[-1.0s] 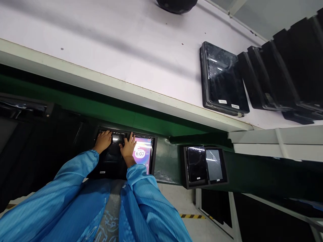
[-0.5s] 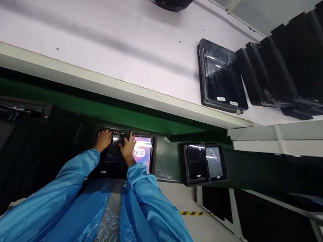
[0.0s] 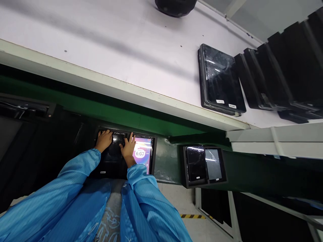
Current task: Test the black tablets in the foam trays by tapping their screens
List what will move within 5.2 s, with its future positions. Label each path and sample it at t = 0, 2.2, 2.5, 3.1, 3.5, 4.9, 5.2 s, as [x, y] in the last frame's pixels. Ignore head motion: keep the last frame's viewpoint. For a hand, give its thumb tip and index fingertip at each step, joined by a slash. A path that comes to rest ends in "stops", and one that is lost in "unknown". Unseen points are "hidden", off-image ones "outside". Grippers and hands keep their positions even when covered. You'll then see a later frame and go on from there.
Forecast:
black tablet with white label: [196, 164] [198, 171] [196, 168] [205, 175] [186, 179] [132, 157] [137, 164]
black tablet with lit screen: [142, 155] [142, 155] [142, 155] [141, 162] [139, 167] [148, 172] [174, 184]
right hand: [121, 145]/[123, 140] [209, 173]/[211, 172] [204, 169]/[204, 167] [217, 177]/[214, 175] [203, 181]/[199, 179] [167, 178]/[160, 176] [201, 202]/[189, 194]

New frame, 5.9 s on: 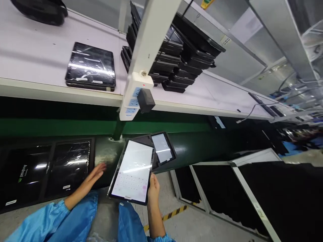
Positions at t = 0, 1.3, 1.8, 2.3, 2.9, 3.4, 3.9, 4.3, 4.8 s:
left hand: [100, 174]/[102, 163] [145, 159]/[139, 164] [138, 157]/[137, 163] [142, 159]/[136, 163] [140, 162]/[137, 157] [138, 151]/[136, 146] [138, 149]/[137, 145] [132, 147]/[126, 143] [135, 144]/[125, 141]

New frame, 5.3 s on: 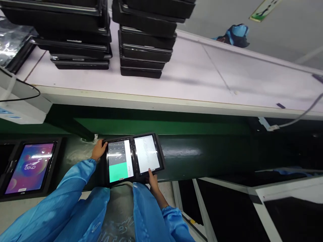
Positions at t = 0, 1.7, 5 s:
black tablet with white label: [30, 168] [30, 168] [41, 159]
black tablet with lit screen: [120, 161] [134, 170] hidden
black foam tablet tray: [133, 159] [137, 158] [111, 117]
black foam tablet tray: [14, 168] [14, 168] [23, 160]
left hand: [106, 142]/[104, 140] [114, 178]/[112, 179] unknown
right hand: [152, 167]/[150, 169] [146, 171]/[155, 166] [44, 165]/[52, 160]

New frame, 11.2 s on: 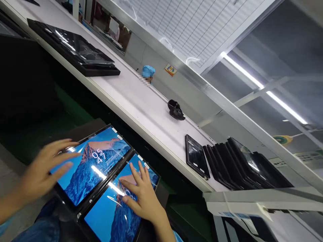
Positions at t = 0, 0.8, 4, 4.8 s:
left hand: [65, 165]/[78, 151] [53, 163]/[49, 149] [79, 174]/[90, 161] [84, 238]/[108, 221]
right hand: [121, 199]/[120, 182] [124, 211]/[116, 205] [150, 168]/[148, 163] [150, 170]/[148, 164]

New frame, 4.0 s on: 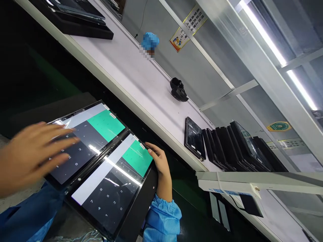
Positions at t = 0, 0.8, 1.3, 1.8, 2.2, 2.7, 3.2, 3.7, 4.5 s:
left hand: [65, 152]/[78, 139] [74, 213]/[99, 199] unknown
right hand: [148, 149]/[145, 143] [147, 151]/[145, 144] [145, 152]/[145, 145] [153, 143]/[151, 139] [120, 120]/[121, 111] [117, 121]/[115, 112] [116, 119]/[115, 111] [118, 114]/[117, 111] [115, 117]/[115, 110]

